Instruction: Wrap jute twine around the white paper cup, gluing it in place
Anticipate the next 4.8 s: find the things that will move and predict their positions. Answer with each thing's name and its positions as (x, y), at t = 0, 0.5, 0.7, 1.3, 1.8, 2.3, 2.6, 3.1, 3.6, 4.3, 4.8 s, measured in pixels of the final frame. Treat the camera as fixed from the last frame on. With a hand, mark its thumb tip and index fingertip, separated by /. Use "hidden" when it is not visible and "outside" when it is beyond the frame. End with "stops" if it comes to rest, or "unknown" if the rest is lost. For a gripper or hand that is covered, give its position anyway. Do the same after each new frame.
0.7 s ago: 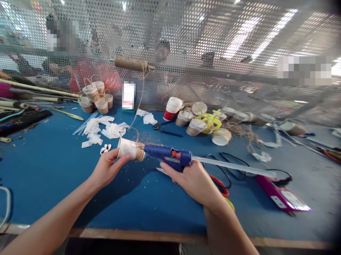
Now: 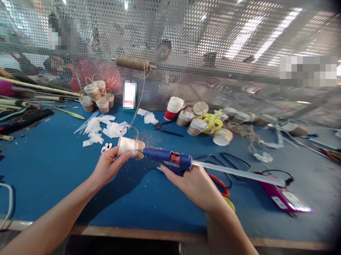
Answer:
blue hot glue gun: (170, 159) (169, 161) (167, 163) (169, 161) (174, 156) (176, 156) (175, 159) (171, 163) (169, 164) (177, 152) (184, 139)
left hand: (130, 154)/(132, 155) (130, 153)/(131, 155) (129, 152)/(130, 155) (130, 153)/(131, 155) (130, 158)/(133, 159) (130, 158)/(133, 159) (130, 157)/(131, 160) (130, 155)/(131, 157) (129, 153)/(130, 157) (131, 158)/(130, 164) (128, 155)/(125, 161)
right hand: (166, 166)/(162, 172) (165, 165)/(163, 169) (162, 168)/(162, 170) (163, 166)/(164, 169) (171, 165)/(163, 169) (171, 166)/(165, 170) (173, 167)/(164, 171) (168, 168)/(163, 172) (168, 171)/(162, 174) (167, 162)/(176, 171) (177, 141)/(182, 149)

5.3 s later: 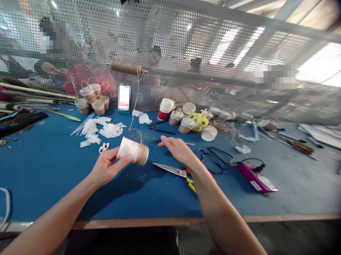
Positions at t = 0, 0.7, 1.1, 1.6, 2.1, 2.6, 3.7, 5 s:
white paper cup partly wrapped in twine: (133, 152) (133, 157) (135, 159) (136, 160) (136, 161) (134, 160) (129, 154) (125, 150)
blue hot glue gun: hidden hidden hidden (174, 146) (174, 146) (174, 146) hidden (163, 146)
jute twine strand: (136, 130) (152, 128) (150, 128) (145, 132) (142, 135) (141, 135) (128, 137) (125, 136)
left hand: (130, 157)/(133, 157) (133, 157)/(135, 157) (134, 161)/(137, 160) (132, 164)/(134, 165) (131, 165)/(130, 170) (131, 163)/(133, 165) (131, 153)/(133, 153) (127, 149)/(124, 157)
right hand: (161, 137)/(159, 150) (148, 139)/(149, 142) (146, 140)/(147, 142) (142, 143)/(143, 148) (139, 146)/(140, 151) (138, 146)/(140, 152) (164, 134)/(162, 139) (152, 155)/(155, 159)

